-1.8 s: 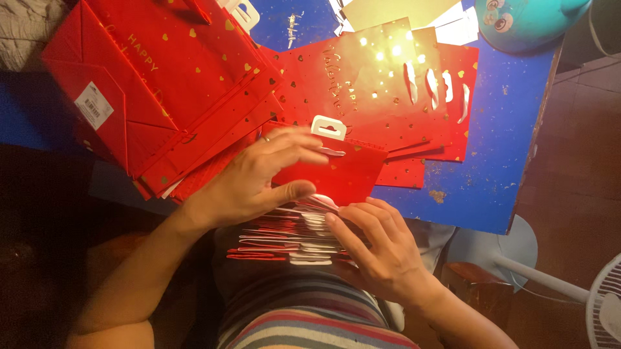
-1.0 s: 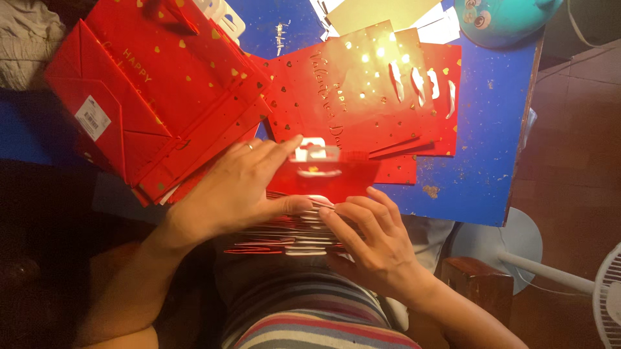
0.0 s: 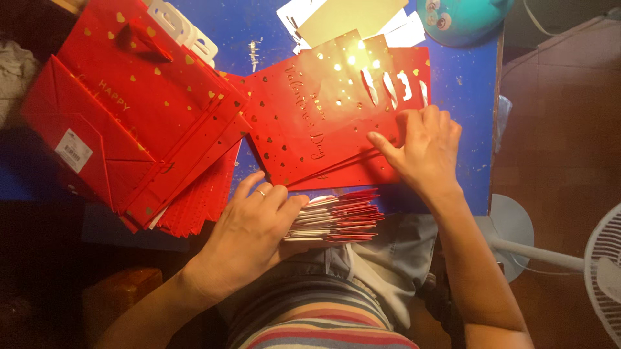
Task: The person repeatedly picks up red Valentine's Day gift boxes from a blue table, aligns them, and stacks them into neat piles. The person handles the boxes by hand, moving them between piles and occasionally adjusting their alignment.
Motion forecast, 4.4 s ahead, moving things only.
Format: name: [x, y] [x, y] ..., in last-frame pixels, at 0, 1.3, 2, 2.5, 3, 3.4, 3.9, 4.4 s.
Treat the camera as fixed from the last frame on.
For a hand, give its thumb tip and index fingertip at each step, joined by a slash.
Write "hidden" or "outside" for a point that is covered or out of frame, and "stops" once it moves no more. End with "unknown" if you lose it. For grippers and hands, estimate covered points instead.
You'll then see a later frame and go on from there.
thick stack of red and white gift bags: [315, 217] [313, 240] [317, 268] [318, 285] [320, 289] [320, 292] [306, 236] [315, 258]
red Valentine's gift bag with white ribbon: [312, 107] [329, 101] [297, 217] [308, 217] [314, 216] [303, 233] [310, 202] hidden
left hand: [304, 245]/[305, 195] [270, 244]/[292, 219] [286, 287]/[285, 286] [270, 314]/[295, 282] [277, 291]/[300, 263] [291, 284]/[317, 253] [270, 254]/[284, 215] [266, 274]/[303, 238]
right hand: [373, 138]/[402, 120] [418, 117]/[423, 115] [383, 222]/[383, 215] [392, 216]/[393, 211] [428, 214]/[440, 219] [403, 223]/[410, 228] [355, 213]/[353, 203] [386, 145]/[420, 133]

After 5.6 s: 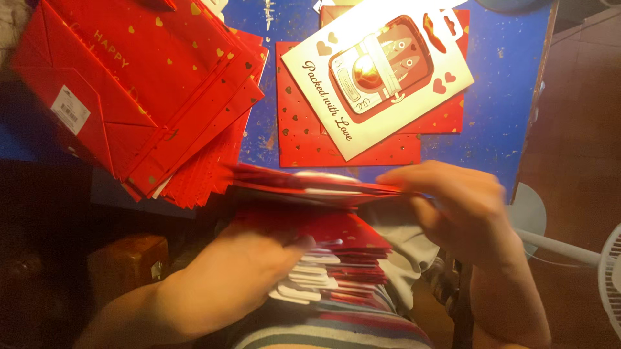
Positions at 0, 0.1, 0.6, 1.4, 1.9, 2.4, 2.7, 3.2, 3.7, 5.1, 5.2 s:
thick stack of red and white gift bags: [320, 264] [319, 263] [315, 228] [317, 211] [318, 268] [312, 230] [313, 228] [307, 214] [314, 194] [314, 276] [315, 278]
pair of red Valentine's gift bags with white ribbons: [315, 184] [304, 198] [309, 181] hidden hidden hidden hidden hidden hidden hidden hidden
white 'Packed with Love' gift bag: [376, 74] [376, 74] [376, 74] [378, 67] [348, 136] [308, 167] [305, 175] [311, 170] hidden hidden hidden
red gift bag with barcode and white ribbon: [437, 116] [437, 116] [437, 116] [437, 116] [437, 116] [437, 116] [437, 116] [437, 116] [386, 73] [291, 205] [291, 210]
left hand: [278, 267]/[306, 242] [266, 273]/[288, 254] [261, 236]/[300, 191] [262, 228]/[305, 181] [272, 280]/[294, 259] [261, 240]/[298, 194] [260, 243]/[297, 195] [316, 258]/[339, 178] [327, 213]/[332, 161] [315, 290]/[319, 248] [312, 298]/[321, 254]
right hand: [408, 191]/[398, 183] [380, 198]/[376, 188] [361, 197]/[355, 178] [459, 75]/[475, 69] [437, 137]/[457, 129] [369, 189]/[361, 164] [368, 209]/[345, 189] [355, 206]/[337, 188] [424, 113]/[463, 104] [372, 223]/[364, 211] [374, 227]/[364, 215]

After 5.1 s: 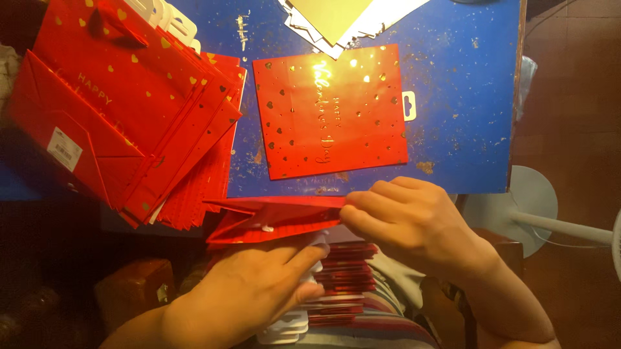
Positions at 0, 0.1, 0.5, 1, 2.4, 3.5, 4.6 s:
thick stack of red and white gift bags: [315, 283] [316, 286] [320, 296] [314, 282] [312, 198] [318, 263] [296, 189]
red gift bag with barcode and white ribbon: [277, 219] [277, 223] [264, 235] [279, 223] hidden hidden hidden
red Valentine's gift bag with hang tag: [330, 111] [330, 111] [330, 111] [330, 111] [331, 112] [303, 196] hidden
left hand: [317, 298]/[319, 255] [315, 306]/[321, 261] [308, 317]/[313, 269] [308, 325]/[314, 279] [308, 232]/[296, 155] [297, 275]/[307, 254] [285, 241]/[220, 163]
right hand: [365, 227]/[355, 215] [367, 229]/[355, 219] [370, 238]/[374, 234] [360, 221]/[366, 212] [370, 134]/[407, 97] [411, 182]/[391, 173] [344, 209]/[328, 172]

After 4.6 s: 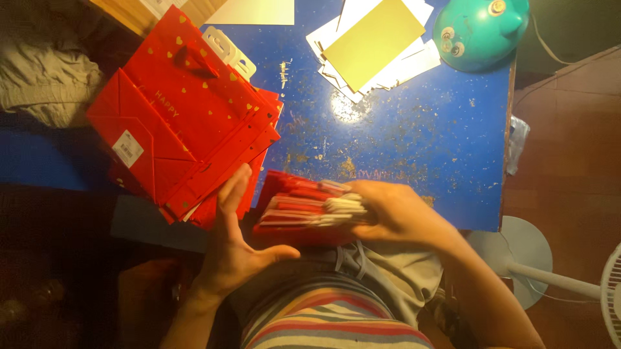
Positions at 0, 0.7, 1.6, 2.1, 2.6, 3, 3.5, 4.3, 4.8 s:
thick stack of red and white gift bags: [310, 208] [320, 125] [347, 78] [352, 75] [369, 75] [369, 76] [363, 73] stops
left hand: [297, 253]/[252, 175] [309, 101]/[296, 41] [326, 183]/[317, 102] [368, 193]/[355, 112] [380, 196]/[372, 126] [384, 189]/[374, 131] [386, 185]/[373, 116] [367, 191]/[376, 115] [378, 176]/[370, 118]
right hand: [353, 232]/[341, 196] [370, 84]/[384, 23] [321, 190]/[360, 118] [359, 172]/[381, 128] [401, 173]/[387, 127] [393, 170]/[389, 133] [376, 171]/[389, 118] [372, 156]/[377, 127] [376, 159]/[380, 132]

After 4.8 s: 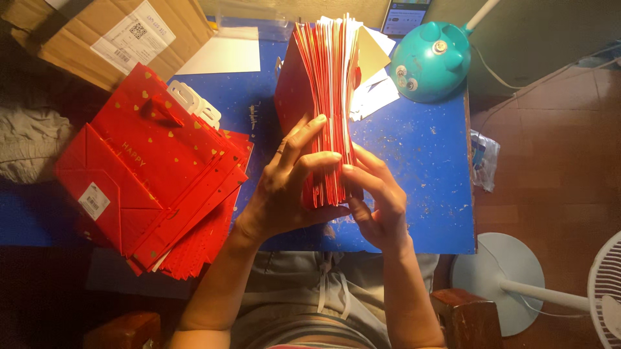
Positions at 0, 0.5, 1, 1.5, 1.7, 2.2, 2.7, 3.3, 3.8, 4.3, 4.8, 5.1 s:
right hand: [347, 191]/[346, 166] [359, 192]/[352, 165] [353, 186]/[355, 163] [333, 204]/[348, 168] [332, 203]/[349, 168] [345, 190]/[348, 171] [348, 188]/[352, 173] [325, 210]/[347, 176] [325, 207]/[346, 175] [329, 199]/[345, 176] [317, 208]/[338, 177] [323, 201]/[341, 177]

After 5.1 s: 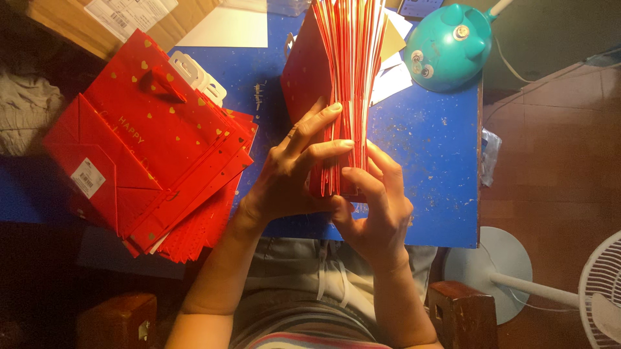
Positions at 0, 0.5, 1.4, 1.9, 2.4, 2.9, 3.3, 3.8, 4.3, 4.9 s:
thick stack of red and white gift bags: [343, 97] [342, 97] [342, 97] [337, 96] [374, 117] [399, 146] [403, 153] stops
loose bunch of red gift bags with red ribbon: [146, 141] [146, 141] [146, 141] [146, 141] [146, 141] [146, 141] [146, 141] [146, 141] [169, 134] [179, 137]
left hand: [354, 203]/[346, 143] [355, 182]/[349, 142] [351, 170]/[331, 122] [359, 188]/[321, 133] [359, 185]/[383, 158] [383, 227]/[397, 182] [274, 185]/[251, 149] [194, 168]/[148, 147] [177, 165]/[141, 146] [133, 141]/[82, 134]
right hand: [330, 190]/[350, 166] [343, 179]/[356, 164] [343, 173]/[361, 155] [334, 182]/[345, 161] [418, 189]/[437, 174] [394, 185]/[401, 166] [299, 186]/[302, 149] [255, 148]/[278, 105] [215, 203]/[196, 163] [206, 243]/[185, 181]

